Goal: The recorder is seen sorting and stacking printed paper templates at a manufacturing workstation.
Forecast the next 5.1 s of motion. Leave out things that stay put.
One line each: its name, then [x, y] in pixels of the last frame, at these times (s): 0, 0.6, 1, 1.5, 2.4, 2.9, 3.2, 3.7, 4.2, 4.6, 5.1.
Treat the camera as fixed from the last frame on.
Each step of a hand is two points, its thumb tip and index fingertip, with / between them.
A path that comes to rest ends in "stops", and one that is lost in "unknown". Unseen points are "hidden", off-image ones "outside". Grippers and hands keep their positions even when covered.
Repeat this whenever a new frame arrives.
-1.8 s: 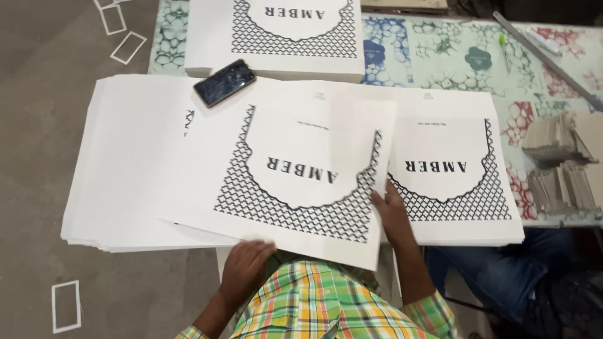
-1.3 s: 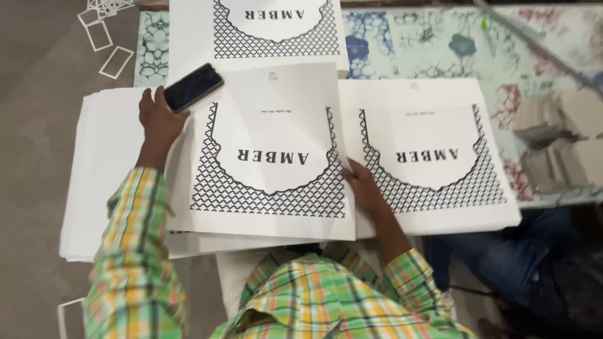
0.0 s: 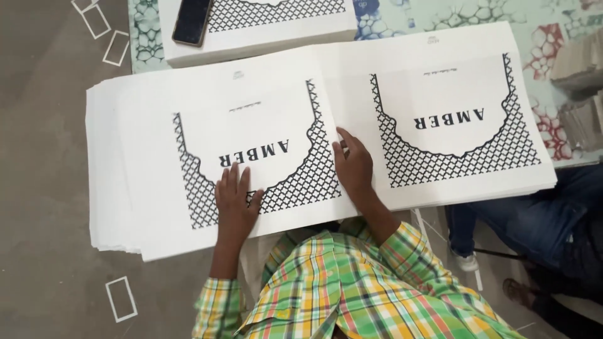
left hand: [260, 191]/[244, 169] [314, 158]/[323, 136] [325, 148]/[333, 131] [326, 150]/[332, 136] [325, 150]/[330, 140] [332, 155]/[329, 151] [334, 158]/[327, 162] [325, 149]/[333, 138] [322, 147]/[329, 130] [321, 148]/[328, 129] [320, 158]/[342, 136]
right hand: [334, 145]/[338, 129] [325, 161]/[333, 137] [329, 164]/[335, 141] [330, 164]/[336, 142] [328, 163]/[332, 144] [331, 162]/[341, 142] [328, 161]/[341, 140] [341, 148]/[341, 135] [325, 153]/[324, 167] [330, 155]/[329, 171] [336, 149]/[337, 169]

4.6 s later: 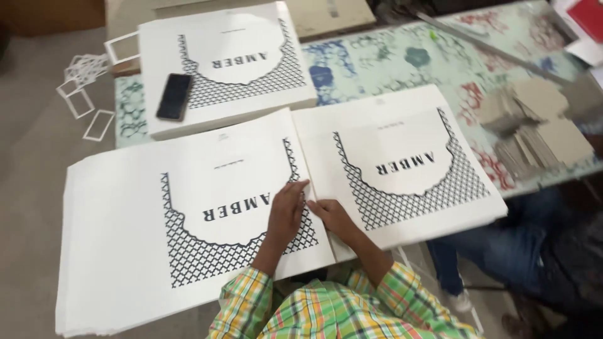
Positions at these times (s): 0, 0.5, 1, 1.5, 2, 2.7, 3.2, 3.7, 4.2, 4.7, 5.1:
left hand: [300, 198]/[304, 179] [301, 207]/[317, 185] [303, 204]/[316, 193] [303, 206]/[313, 184] [301, 203]/[308, 178] [308, 206]/[312, 191] [317, 208]/[307, 215] [319, 208]/[309, 211] [319, 207]/[311, 208] [317, 208]/[308, 212] [319, 211]/[307, 216]
right hand: [310, 203]/[312, 218] [316, 197]/[320, 215] [443, 192]/[426, 167] [330, 192]/[327, 178] [314, 204]/[315, 189] [311, 208]/[314, 185] [308, 213]/[305, 189] [309, 213]/[306, 190] [311, 212]/[308, 191] [309, 207]/[316, 182] [305, 209]/[319, 181]

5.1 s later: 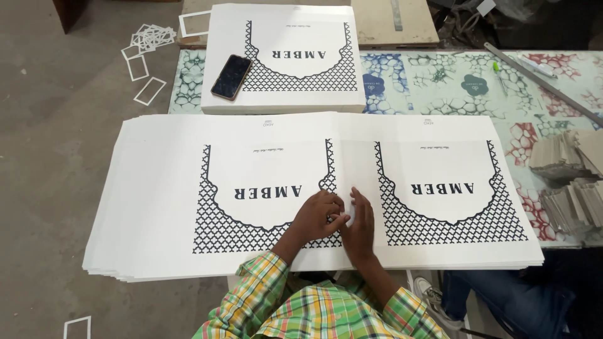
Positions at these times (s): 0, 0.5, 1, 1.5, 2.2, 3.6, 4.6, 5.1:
right hand: [333, 213]/[354, 189] [333, 215]/[350, 191] [337, 212]/[353, 190] [334, 217]/[343, 193] stops

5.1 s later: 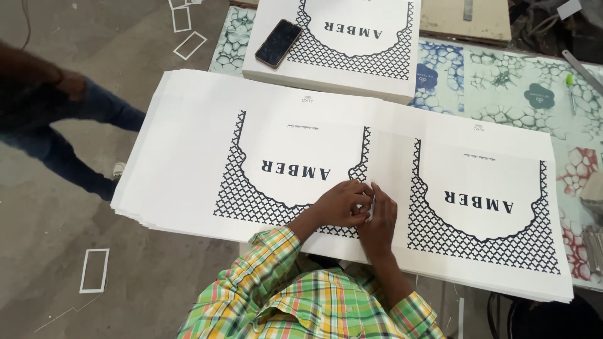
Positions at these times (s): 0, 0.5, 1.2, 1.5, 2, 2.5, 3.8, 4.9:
left hand: [365, 216]/[357, 211] [364, 215]/[355, 212] [365, 211]/[359, 210] [358, 212]/[358, 209] [358, 208]/[357, 204] [356, 209]/[353, 206] [356, 206]/[345, 207] [366, 213]/[348, 214]

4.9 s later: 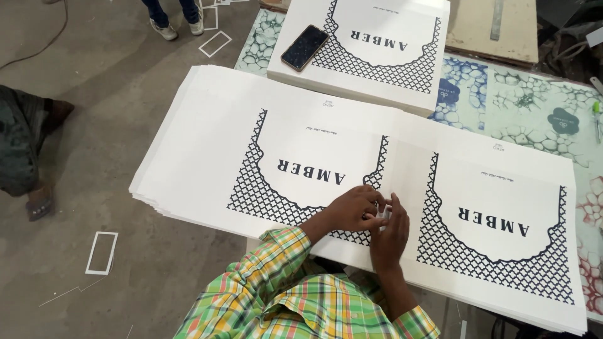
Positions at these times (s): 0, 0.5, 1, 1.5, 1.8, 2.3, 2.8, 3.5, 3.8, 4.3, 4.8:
left hand: [382, 224]/[364, 223] [379, 220]/[372, 220] [381, 221]/[372, 220] [381, 222]/[373, 217] [382, 223]/[370, 219] [379, 224]/[376, 223] [383, 223]/[383, 220] [375, 222]/[376, 221] [375, 212]/[375, 216] [378, 209]/[375, 217] [379, 215]/[379, 216]

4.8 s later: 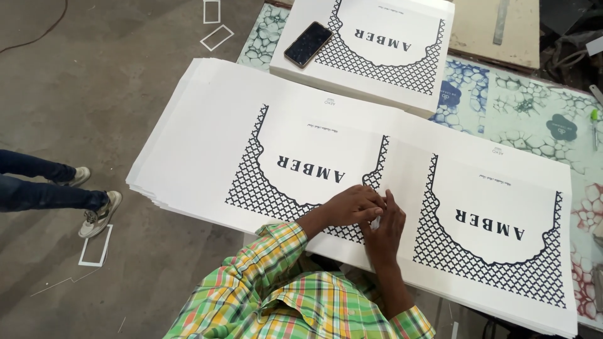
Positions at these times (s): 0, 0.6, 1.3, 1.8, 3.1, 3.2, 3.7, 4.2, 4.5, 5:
white AMBER printed paper sheet: hidden hidden [412, 2] [412, 2] [399, 44] [395, 42] [455, 33] [573, 172] [508, 192] [485, 197]
left hand: [380, 213]/[379, 214] [379, 213]/[380, 214] [383, 219]/[383, 207] [378, 209]/[376, 169] [377, 181]/[378, 173] [379, 182]/[379, 175] [383, 193]/[383, 188] [381, 203]/[384, 180] [387, 165]/[387, 140] [380, 158]/[385, 138]
right hand: [363, 213]/[388, 192] [365, 213]/[388, 192] [359, 208]/[372, 184] [349, 210]/[352, 190] [385, 70]/[409, 44] [390, 71]/[402, 56] [471, 78]/[466, 69] [538, 228]/[535, 220] [477, 264]/[466, 253] [456, 275]/[451, 267]

